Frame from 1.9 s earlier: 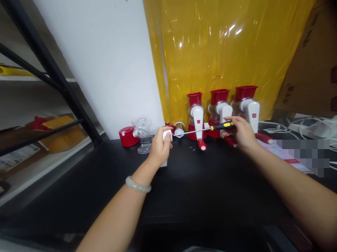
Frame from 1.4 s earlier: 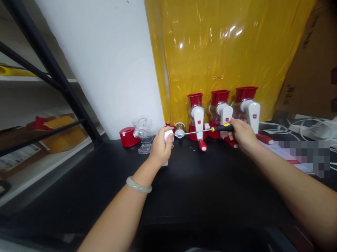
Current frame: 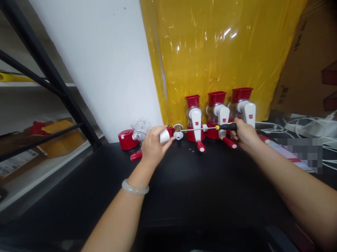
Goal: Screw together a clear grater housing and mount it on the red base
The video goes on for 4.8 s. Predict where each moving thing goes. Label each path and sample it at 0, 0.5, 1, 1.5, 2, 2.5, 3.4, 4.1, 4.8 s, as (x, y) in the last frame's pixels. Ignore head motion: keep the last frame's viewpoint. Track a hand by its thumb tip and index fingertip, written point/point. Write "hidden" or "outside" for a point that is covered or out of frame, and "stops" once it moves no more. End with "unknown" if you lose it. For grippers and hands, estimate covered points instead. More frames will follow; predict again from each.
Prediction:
black and yellow screwdriver: (217, 127) (213, 127) (192, 151) (184, 160) (186, 162) (186, 162) (198, 136) stops
white crank handle with red grip: (163, 139) (154, 164) (148, 163) (149, 164) (146, 164) (144, 161) (149, 155) stops
left hand: (174, 138)/(165, 127) (163, 146)/(161, 141) (161, 146)/(158, 145) (161, 144)/(159, 145) (159, 139)/(159, 141) (153, 131)/(156, 133) (150, 126)/(156, 127) stops
right hand: (234, 117)/(236, 125) (236, 112)/(231, 121) (203, 148)/(208, 145) (196, 168)/(192, 158) (199, 170)/(193, 163) (199, 170)/(197, 166) (209, 136)/(210, 137) (210, 137)/(210, 138) (206, 139)/(204, 136)

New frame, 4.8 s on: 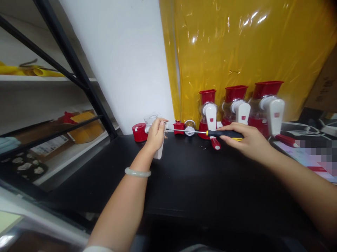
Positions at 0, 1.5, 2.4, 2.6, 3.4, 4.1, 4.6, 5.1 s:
black and yellow screwdriver: (208, 133) (201, 143) (202, 158) (205, 157) (187, 152) stops
white crank handle with red grip: (159, 150) (153, 159) (155, 159) (155, 160) (156, 159) (156, 159) (156, 158) (152, 159)
left hand: (164, 121)/(168, 123) (164, 133)/(165, 138) (168, 140)/(168, 143) (168, 142)/(168, 144) (168, 142)/(168, 145) (168, 143)/(169, 145) (168, 142)/(168, 144) (151, 126)/(150, 127)
right hand: (220, 136)/(217, 132) (211, 137)/(215, 147) (215, 162)/(216, 159) (218, 162)/(222, 161) (267, 117)/(266, 118) (267, 115)/(269, 115) (267, 114)/(266, 115) (275, 110)/(278, 108)

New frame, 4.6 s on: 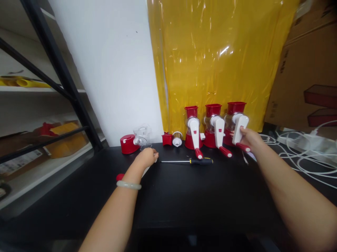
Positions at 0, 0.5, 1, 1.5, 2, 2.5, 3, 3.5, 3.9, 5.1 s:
red grater base: (129, 144) (129, 144) (128, 143) (125, 144) (101, 123) (114, 122) (118, 149) (121, 150) stops
left hand: (157, 154)/(157, 155) (141, 139)/(139, 139) (132, 149)/(120, 136) (131, 149)/(120, 138) (116, 132)/(94, 118) (130, 135)/(117, 115) (126, 154)/(115, 141) (138, 136)/(136, 128) (143, 132)/(142, 132) (163, 137)/(162, 133)
right hand: (238, 128)/(238, 129) (243, 125)/(246, 124) (207, 142)/(202, 138) (188, 167)/(179, 164) (185, 174)/(177, 165) stops

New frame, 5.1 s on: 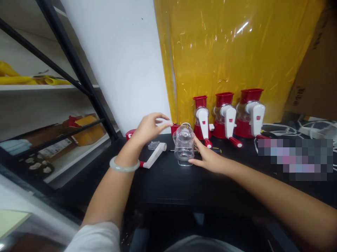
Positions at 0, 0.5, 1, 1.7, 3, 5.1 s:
clear grater housing: hidden hidden (184, 145) (183, 146) (185, 146) (172, 140)
small clear plastic cover: (154, 146) (155, 138) (156, 130) (164, 114) (180, 133) (169, 128)
left hand: (171, 126)/(169, 122) (161, 143)/(154, 144) (157, 130)/(153, 136) (158, 116)/(163, 128) (182, 147)/(178, 127) (166, 132)/(167, 127)

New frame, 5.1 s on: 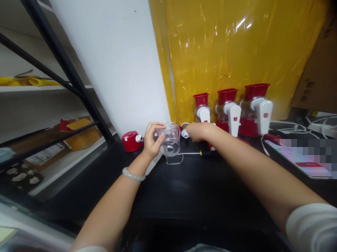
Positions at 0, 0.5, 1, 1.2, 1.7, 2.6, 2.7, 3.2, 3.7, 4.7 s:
clear grater housing: (172, 143) (176, 149) (178, 148) (178, 148) (179, 148) (180, 148) (180, 147) (179, 147) (178, 148) (177, 150)
small clear plastic cover: (167, 130) (174, 134) (175, 134) (176, 134) (177, 134) (177, 134) (177, 134) (177, 134) (176, 135) (174, 138)
left hand: (165, 135)/(165, 130) (173, 142)/(173, 135) (174, 143)/(173, 135) (174, 143)/(174, 135) (175, 144)/(175, 135) (175, 144)/(174, 135) (175, 144)/(174, 136) (175, 145)/(175, 135) (169, 132)/(171, 131) (164, 127)/(166, 136)

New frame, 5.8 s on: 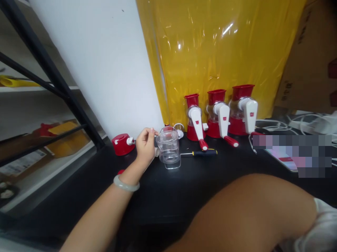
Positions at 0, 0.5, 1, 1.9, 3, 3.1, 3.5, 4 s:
black and yellow screwdriver: (193, 153) (193, 153) (193, 154) (193, 155) (198, 153) (198, 153) (207, 138) (210, 125)
clear grater housing: (170, 149) (170, 150) (168, 165) (169, 150) stops

